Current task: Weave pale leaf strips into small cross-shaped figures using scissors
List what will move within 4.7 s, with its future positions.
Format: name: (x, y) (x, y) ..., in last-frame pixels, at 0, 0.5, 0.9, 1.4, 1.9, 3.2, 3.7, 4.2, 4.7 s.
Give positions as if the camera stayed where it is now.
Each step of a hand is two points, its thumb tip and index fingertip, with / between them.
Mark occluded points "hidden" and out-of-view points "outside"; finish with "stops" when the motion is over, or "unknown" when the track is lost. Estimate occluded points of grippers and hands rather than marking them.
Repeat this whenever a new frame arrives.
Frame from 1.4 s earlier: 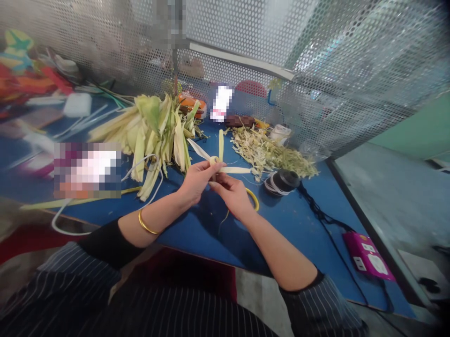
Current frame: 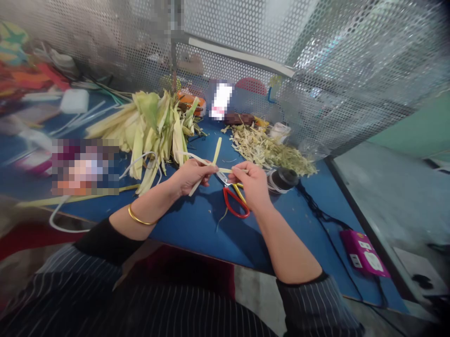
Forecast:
pale woven leaf-strip cross: (213, 168) (223, 178) (225, 181) (225, 190) (224, 175) (215, 165) (216, 169) (216, 169) (221, 178)
left hand: (222, 168)/(216, 171) (229, 173)/(224, 184) (229, 185)/(224, 191) (232, 192)/(222, 204) (227, 172)/(228, 181) (222, 167)/(218, 163) (224, 172)/(221, 171) (222, 168)/(219, 168) (229, 178)/(221, 185)
right hand: (234, 167)/(235, 171) (227, 169)/(228, 179) (230, 169)/(231, 177) (220, 176)/(222, 184) (245, 163)/(243, 161) (223, 176)/(224, 181) (221, 178)/(221, 185) (222, 178)/(223, 187) (230, 168)/(230, 171)

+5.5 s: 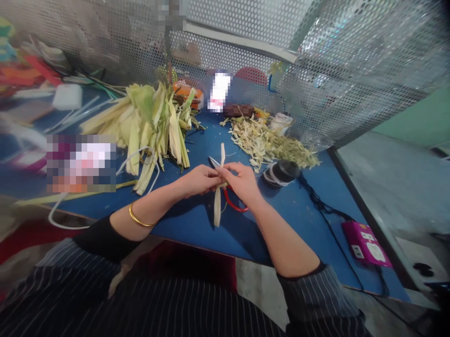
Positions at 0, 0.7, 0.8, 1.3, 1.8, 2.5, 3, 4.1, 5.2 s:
pale woven leaf-strip cross: (221, 182) (216, 167) (221, 172) (217, 178) stops
left hand: (230, 180)/(219, 190) (222, 163)/(222, 173) (225, 170)/(224, 179) (178, 155)/(184, 141) (95, 155)/(102, 128) (101, 156)/(104, 132) (67, 151)/(63, 124) (68, 182)/(69, 155) (159, 184)/(163, 174)
right hand: (221, 167)/(220, 173) (233, 158)/(237, 155) (226, 162)/(225, 165) (220, 164)/(221, 170) (219, 167)/(220, 172) (218, 167)/(219, 172) (219, 167)/(219, 173) (218, 167)/(219, 172) (223, 164)/(223, 169)

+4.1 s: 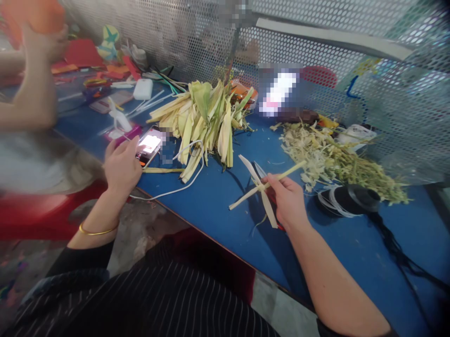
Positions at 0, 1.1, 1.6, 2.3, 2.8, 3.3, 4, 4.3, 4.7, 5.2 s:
pale woven leaf-strip cross: (262, 187) (265, 185) (267, 184) (264, 184) (268, 184) (281, 175) (285, 186) (280, 183) (266, 184) (265, 185)
left hand: (137, 158)/(141, 136) (209, 177)/(213, 168) (235, 193)/(238, 181) (146, 178)/(133, 156) (200, 193)/(204, 179) (296, 170)/(292, 171) (293, 191)/(280, 197) (286, 188)/(282, 190) (156, 136)/(152, 132) (164, 147)/(144, 140)
right hand: (267, 174)/(266, 180) (276, 172)/(272, 177) (279, 171)/(276, 177) (273, 173)/(271, 178) (280, 171)/(277, 176) (300, 166)/(292, 170) (299, 167)/(293, 176) (298, 166)/(290, 174) (282, 169)/(277, 176) (280, 170)/(275, 177)

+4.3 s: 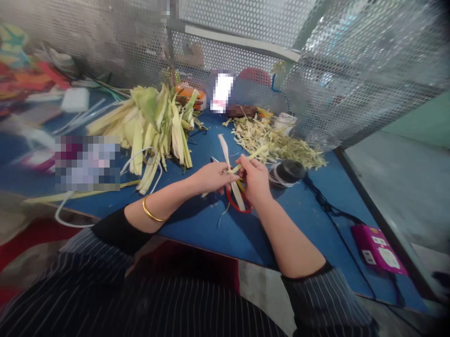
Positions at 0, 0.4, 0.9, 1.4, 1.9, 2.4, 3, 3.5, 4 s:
pale woven leaf-strip cross: (231, 173) (222, 177) (221, 177) (221, 177) (230, 166) (231, 170) (218, 158) (222, 151) (224, 155)
left hand: (236, 176)/(235, 178) (94, 152)/(89, 148) (112, 162)/(84, 159) (112, 163)/(81, 155) (231, 159)/(230, 170) (240, 170)/(237, 175) (229, 158)/(227, 162) (223, 149)/(231, 150) (227, 158)/(229, 161)
right hand: (241, 155)/(238, 163) (231, 161)/(230, 167) (230, 162)/(228, 169) (230, 161)/(229, 169) (250, 152)/(241, 158) (243, 154)/(237, 161) (229, 161)/(228, 173) (228, 167)/(229, 165) (222, 172)/(223, 181)

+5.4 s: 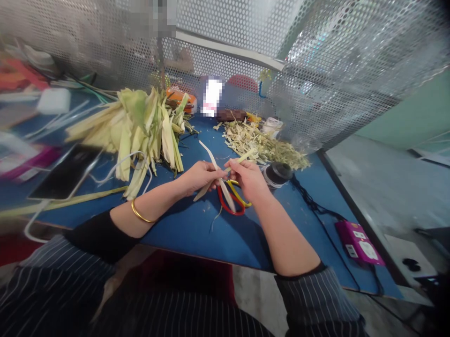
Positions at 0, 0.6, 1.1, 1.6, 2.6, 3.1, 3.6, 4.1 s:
pale woven leaf-strip cross: (221, 174) (225, 178) (221, 171) (218, 173) (216, 160) (214, 159) (218, 164) (210, 157)
left hand: (228, 173)/(226, 179) (221, 153)/(217, 142) (229, 175)/(221, 177) (225, 175)/(222, 185) (217, 161)/(216, 163) (220, 164)/(219, 165) (223, 167)/(226, 166) (216, 161)/(216, 161)
right hand: (231, 160)/(227, 165) (241, 152)/(236, 162) (234, 160)/(229, 163) (230, 164)/(229, 164) (221, 173)/(219, 173) (210, 182)/(205, 177) (229, 166)/(231, 172) (225, 167)/(224, 167)

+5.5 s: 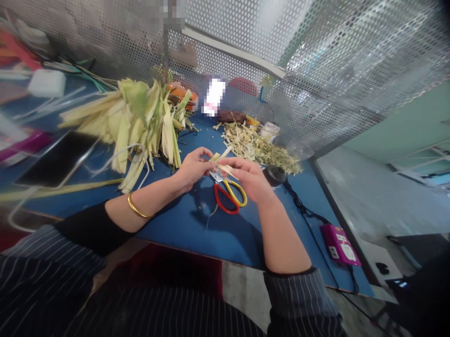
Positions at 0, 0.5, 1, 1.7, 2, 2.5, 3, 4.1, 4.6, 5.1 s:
pale woven leaf-strip cross: (217, 160) (219, 165) (219, 165) (225, 185) (227, 187) (228, 187) (223, 172) (214, 151) (213, 152) (215, 158)
left hand: (218, 167)/(214, 159) (219, 171)/(216, 168) (220, 170)/(215, 165) (222, 189)/(220, 194) (225, 194)/(220, 199) (231, 198)/(217, 200) (227, 177)/(221, 183) (222, 161)/(222, 162) (217, 156)/(217, 157) (219, 162)/(219, 162)
right hand: (231, 171)/(222, 163) (230, 161)/(227, 163) (227, 170)/(226, 174) (224, 168)/(226, 174) (234, 158)/(234, 168) (232, 159)/(233, 167) (227, 162)/(231, 171) (220, 165)/(215, 171) (210, 173)/(210, 182) (222, 165)/(222, 165)

